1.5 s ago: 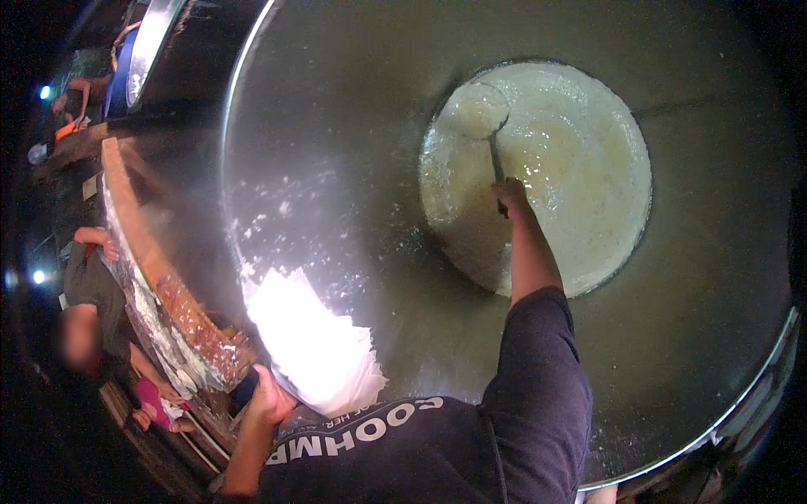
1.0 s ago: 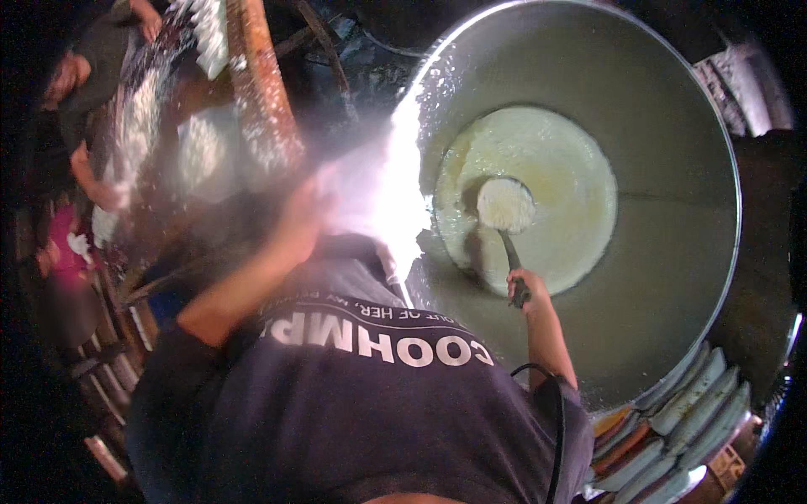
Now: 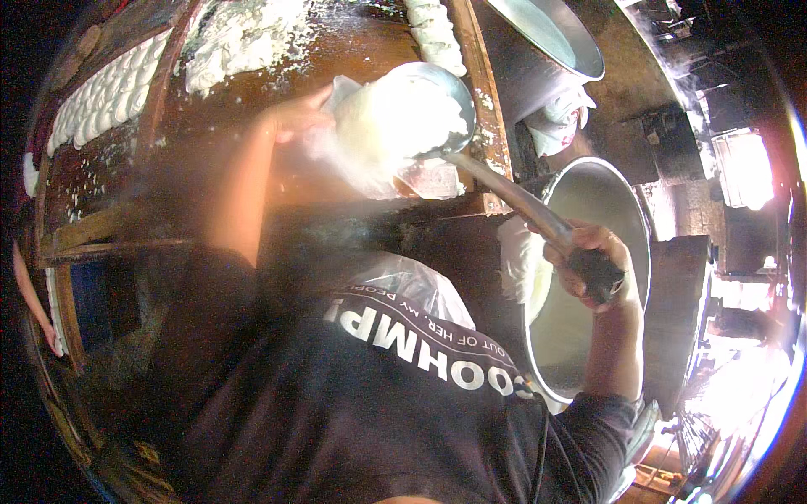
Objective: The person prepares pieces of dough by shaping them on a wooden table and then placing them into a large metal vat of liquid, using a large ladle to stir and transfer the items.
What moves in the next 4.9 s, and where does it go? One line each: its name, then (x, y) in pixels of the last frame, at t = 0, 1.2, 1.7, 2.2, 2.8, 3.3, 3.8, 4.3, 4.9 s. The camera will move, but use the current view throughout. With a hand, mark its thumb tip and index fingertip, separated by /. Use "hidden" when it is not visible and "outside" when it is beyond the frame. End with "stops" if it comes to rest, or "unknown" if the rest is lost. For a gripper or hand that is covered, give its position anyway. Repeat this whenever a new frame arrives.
long-handled metal ladle: (469, 164) (524, 245) (487, 252) (553, 295) (521, 179) (458, 133) (575, 232) (524, 262) (511, 258)
white cheesecloth square: (366, 141) hidden (400, 148) stops
white cheesecloth square: hidden hidden hidden (548, 242) (321, 140) (332, 144) (323, 133) stops
left hand: (333, 126)/(342, 87) (462, 248)/(457, 249) (486, 245)/(473, 255) (577, 255)/(573, 220) (289, 134)/(299, 110) (277, 115)/(273, 100) (500, 243)/(493, 246) (459, 242)/(452, 251) (465, 247)/(443, 247)
right hand: (595, 226)/(552, 228) (511, 264)/(510, 267) (486, 282)/(484, 284) (557, 313)/(555, 317) (634, 254)/(586, 247) (520, 218)/(506, 206) (540, 262)/(540, 263) (509, 275)/(508, 280) (512, 284)/(511, 286)

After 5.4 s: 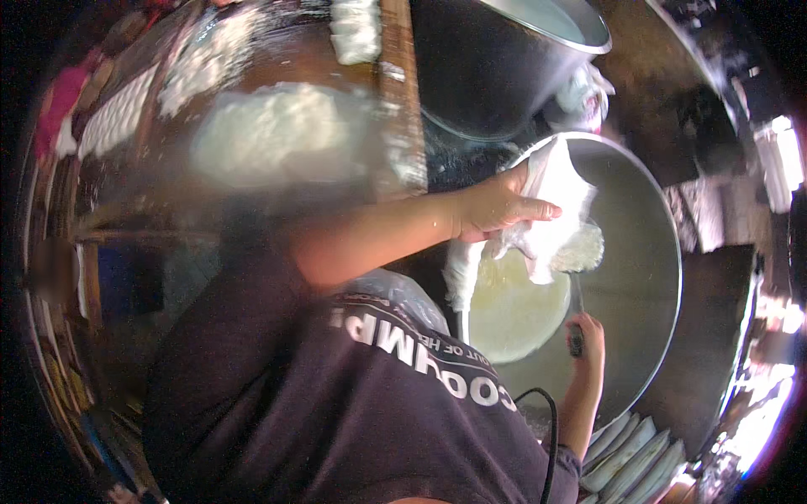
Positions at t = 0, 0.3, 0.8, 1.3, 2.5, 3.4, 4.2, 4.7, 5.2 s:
long-handled metal ladle: (576, 281) (507, 201) (207, 129) (564, 193) (519, 350) (535, 182) (208, 118) (618, 195) (489, 328)
white cheesecloth square: (550, 208) (322, 131) (237, 146) (232, 138) stops
white cheesecloth square: hidden hidden hidden hidden hidden (308, 138) (234, 148) (248, 145) (248, 145)
left hand: (553, 216)/(557, 174) (260, 133)/(282, 105) (196, 139)/(211, 111) (288, 139)/(301, 131) (398, 224)/(388, 244) (262, 135)/(289, 96) (191, 143)/(203, 115) (393, 177)/(410, 174) (391, 217)/(392, 221)
right hand: (579, 316)/(573, 323) (595, 293)/(567, 285) (234, 170)/(255, 159) (514, 259)/(532, 242) (505, 347)/(504, 350) (634, 271)/(590, 259) (241, 109)/(245, 128) (592, 292)/(593, 273) (485, 323)/(485, 325)

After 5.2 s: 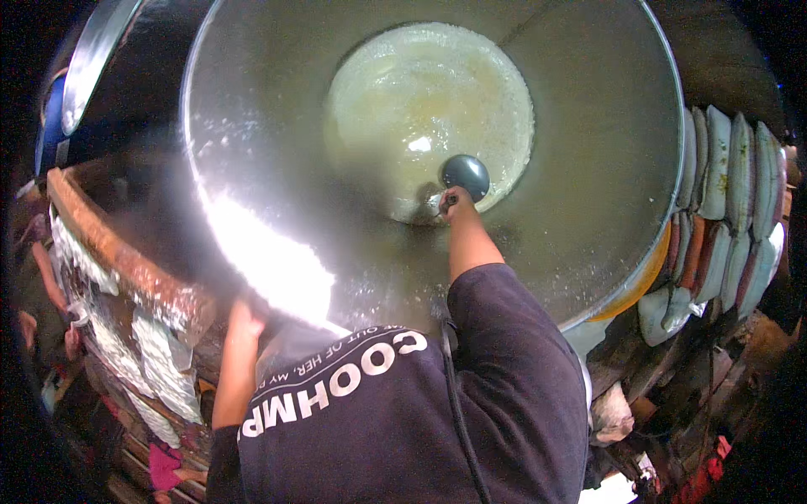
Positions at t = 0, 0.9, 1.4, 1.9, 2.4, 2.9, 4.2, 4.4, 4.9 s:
long-handled metal ladle: (459, 185) (523, 97) (234, 181) (171, 430) (171, 445) (123, 357) (261, 261) stops
white cheesecloth square: hidden (254, 282) (154, 331) (193, 397) (194, 375) (197, 384) (197, 384) (197, 377) (194, 394)
left hand: (252, 275)/(260, 268) (219, 294)/(233, 275) (147, 399)/(123, 354) (185, 411)/(172, 397) (181, 395)/(169, 389) (223, 426)/(226, 436) (211, 417)/(209, 420) (206, 399)/(207, 401) (189, 416)/(193, 415)
right hand: (451, 184)/(453, 187) (525, 116)/(526, 120) (342, 228)/(342, 199) (140, 432)/(158, 430) (160, 449)/(165, 439) (199, 407)/(180, 356) (142, 356)/(138, 345) (160, 385)/(155, 377) (170, 392)/(172, 388)

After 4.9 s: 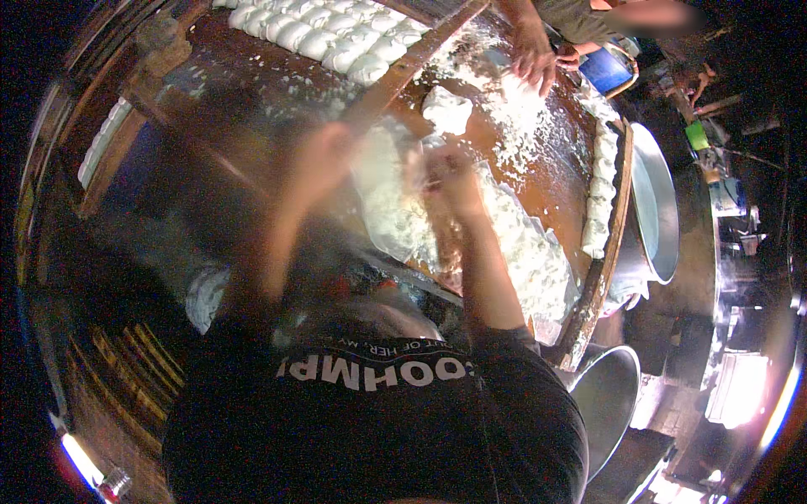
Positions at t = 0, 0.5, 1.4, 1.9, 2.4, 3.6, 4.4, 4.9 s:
white cheesecloth square: (388, 183) (390, 181) (470, 128) (477, 149) (585, 119) (600, 118) stops
left hand: (362, 152)/(354, 154) (383, 176)/(380, 161) (461, 108)/(460, 102) (495, 122)/(469, 126) (292, 219)/(292, 204) (425, 173)/(421, 167) (429, 192)/(424, 182) (424, 186)/(422, 177)
right hand: (435, 157)/(434, 163) (391, 121)/(391, 118) (534, 108)/(543, 98) (480, 140)/(482, 132) (579, 116)/(585, 114) (505, 189)/(499, 189) (435, 126)/(434, 122) (458, 233)/(462, 223)

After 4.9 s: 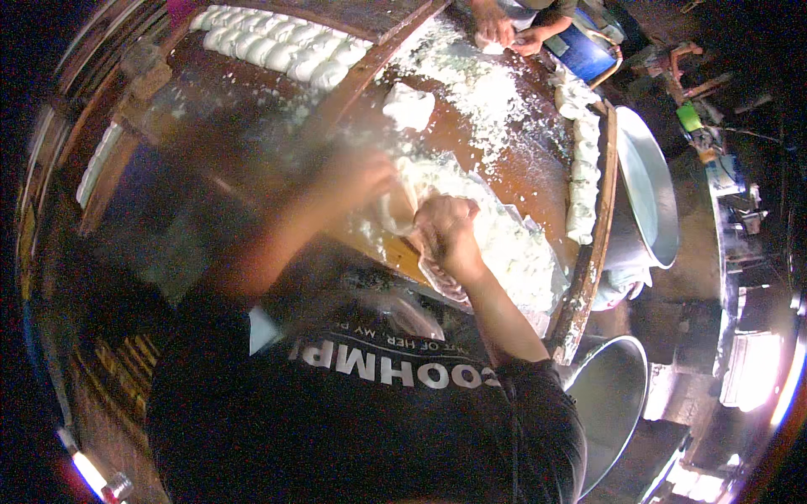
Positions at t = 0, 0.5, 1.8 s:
white cheesecloth square: (477, 233) (477, 233) (442, 221)
white cheesecloth square: (403, 202) (382, 183) (587, 127)
left hand: (388, 180)/(385, 171) (358, 172)/(354, 175) (346, 200)/(340, 188)
right hand: (422, 222)/(424, 212) (390, 160)/(391, 145) (530, 203)/(529, 198)

